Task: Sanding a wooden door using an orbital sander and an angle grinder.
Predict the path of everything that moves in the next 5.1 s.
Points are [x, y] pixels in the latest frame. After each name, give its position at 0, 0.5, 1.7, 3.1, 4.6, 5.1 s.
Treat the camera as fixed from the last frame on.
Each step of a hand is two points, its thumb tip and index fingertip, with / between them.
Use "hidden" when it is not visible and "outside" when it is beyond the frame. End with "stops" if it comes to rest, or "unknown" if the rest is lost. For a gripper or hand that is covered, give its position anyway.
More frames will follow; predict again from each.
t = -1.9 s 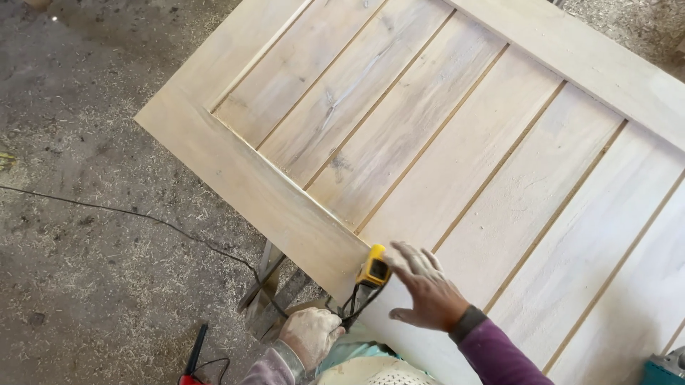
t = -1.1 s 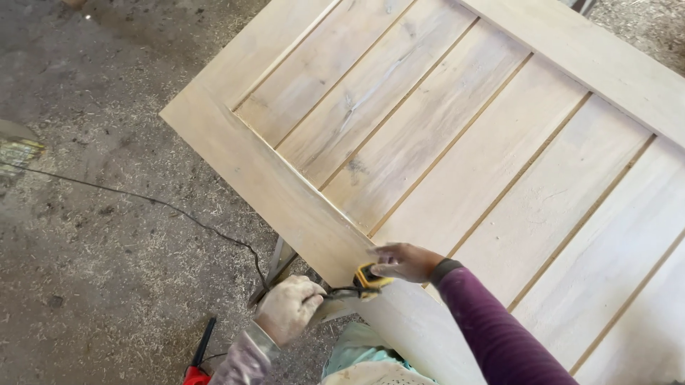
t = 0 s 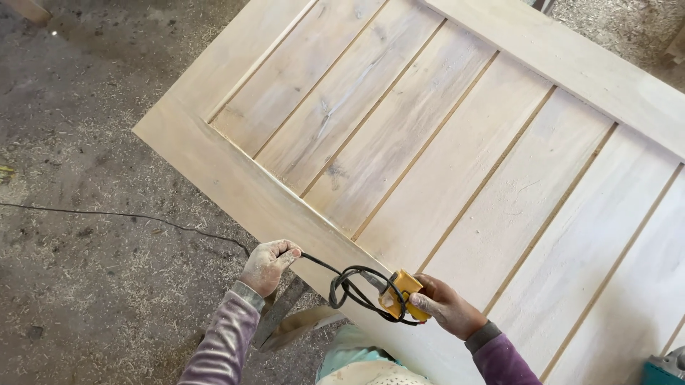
yellow extension socket box: [404, 295] [426, 294] [421, 316] [452, 307] stops
knotted black power cord: [348, 286] [366, 284] [373, 307] [379, 293] [336, 263] [296, 260]
left hand: [298, 250]/[301, 254] [313, 253]/[311, 254] [382, 325]/[363, 246] [367, 267]/[354, 267] [318, 285]/[300, 256] [347, 257]/[346, 241]
right hand: [413, 292]/[404, 279] [432, 292]/[424, 283] [432, 307]/[416, 298] [373, 306]/[383, 295] outside [461, 291]/[458, 281]

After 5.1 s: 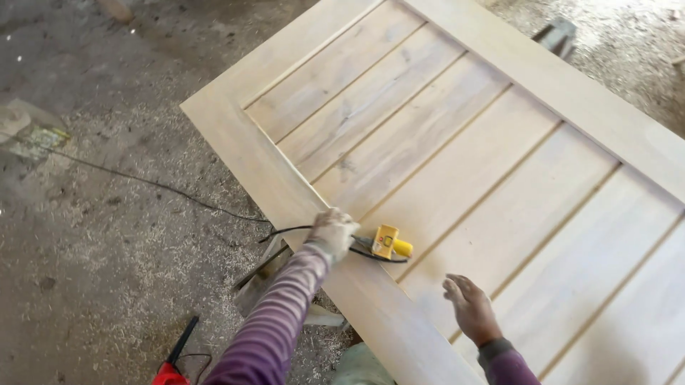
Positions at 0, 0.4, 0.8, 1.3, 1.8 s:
knotted black power cord: [305, 228] [312, 228] [315, 231] [350, 244] [339, 236]
left hand: [351, 234]/[353, 220] [351, 239]/[354, 235] [354, 242]/[355, 241] [356, 240]/[354, 222] [399, 344]/[400, 319]
right hand: [452, 284]/[451, 277] [405, 248]/[407, 251] [394, 249]/[403, 251] [449, 262]/[464, 251] outside

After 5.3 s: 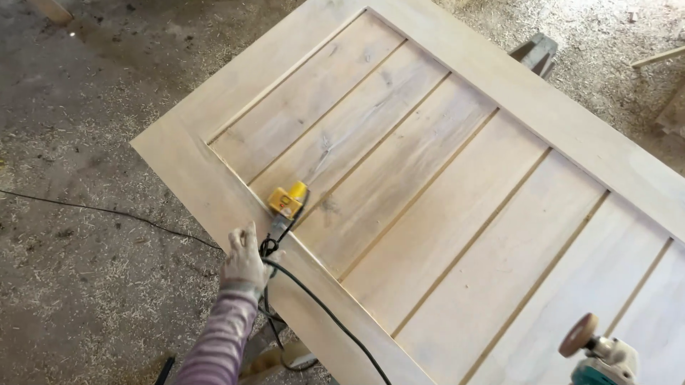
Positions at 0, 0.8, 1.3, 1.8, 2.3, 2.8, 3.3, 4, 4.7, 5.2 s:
yellow extension socket box: [286, 202] [274, 194] stops
teal angle grinder with sanding disc: [601, 366] [367, 274] [355, 274] [398, 318] [428, 323] [465, 280] [508, 209] [441, 264] [420, 296] [481, 213]
knotted black power cord: [269, 247] [252, 241] stops
left hand: [282, 257]/[254, 241] [308, 300]/[306, 297] [314, 292]/[300, 285] [315, 293]/[304, 287] [316, 288]/[305, 285] [319, 291]/[309, 283] stops
right hand: [579, 359]/[580, 340] [360, 293]/[382, 272] [349, 295]/[371, 274] [392, 336]/[412, 310] [425, 343]/[439, 312] [458, 298]/[474, 272] [491, 222]/[513, 212] [432, 276]/[453, 261] [426, 315]/[428, 287] [466, 229]/[486, 220]

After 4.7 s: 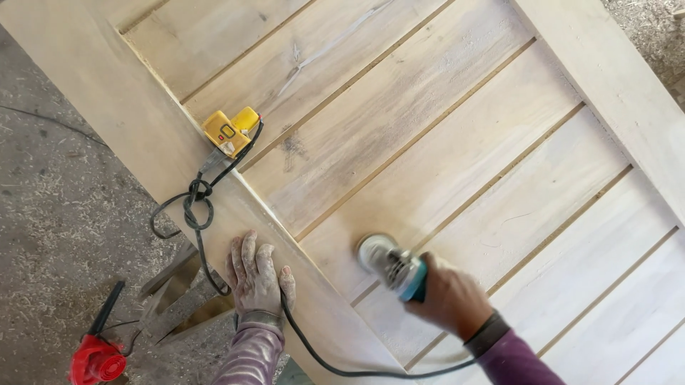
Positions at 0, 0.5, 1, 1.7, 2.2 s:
teal angle grinder with sanding disc: [407, 275] [502, 179] [402, 242] [453, 200] [400, 235]
right hand: [410, 299]/[418, 265] [478, 200]/[506, 188] [392, 256]/[419, 235] [435, 224]/[459, 201] [391, 248]/[415, 224]

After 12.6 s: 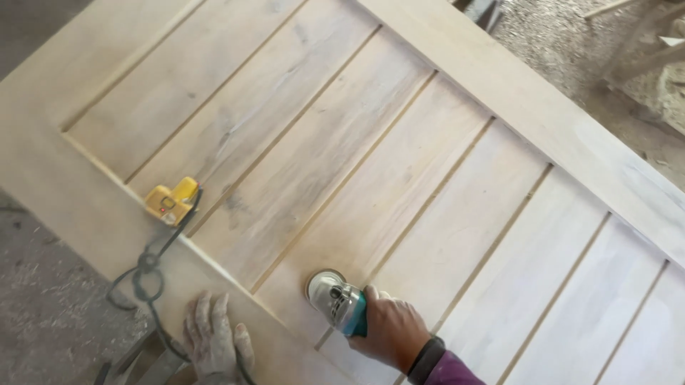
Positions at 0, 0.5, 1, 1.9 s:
teal angle grinder with sanding disc: [349, 310] [394, 224] [339, 334] [451, 268]
right hand: [358, 328]/[371, 294] [379, 243]/[408, 228] [340, 352]/[350, 310] [430, 278]/[454, 269]

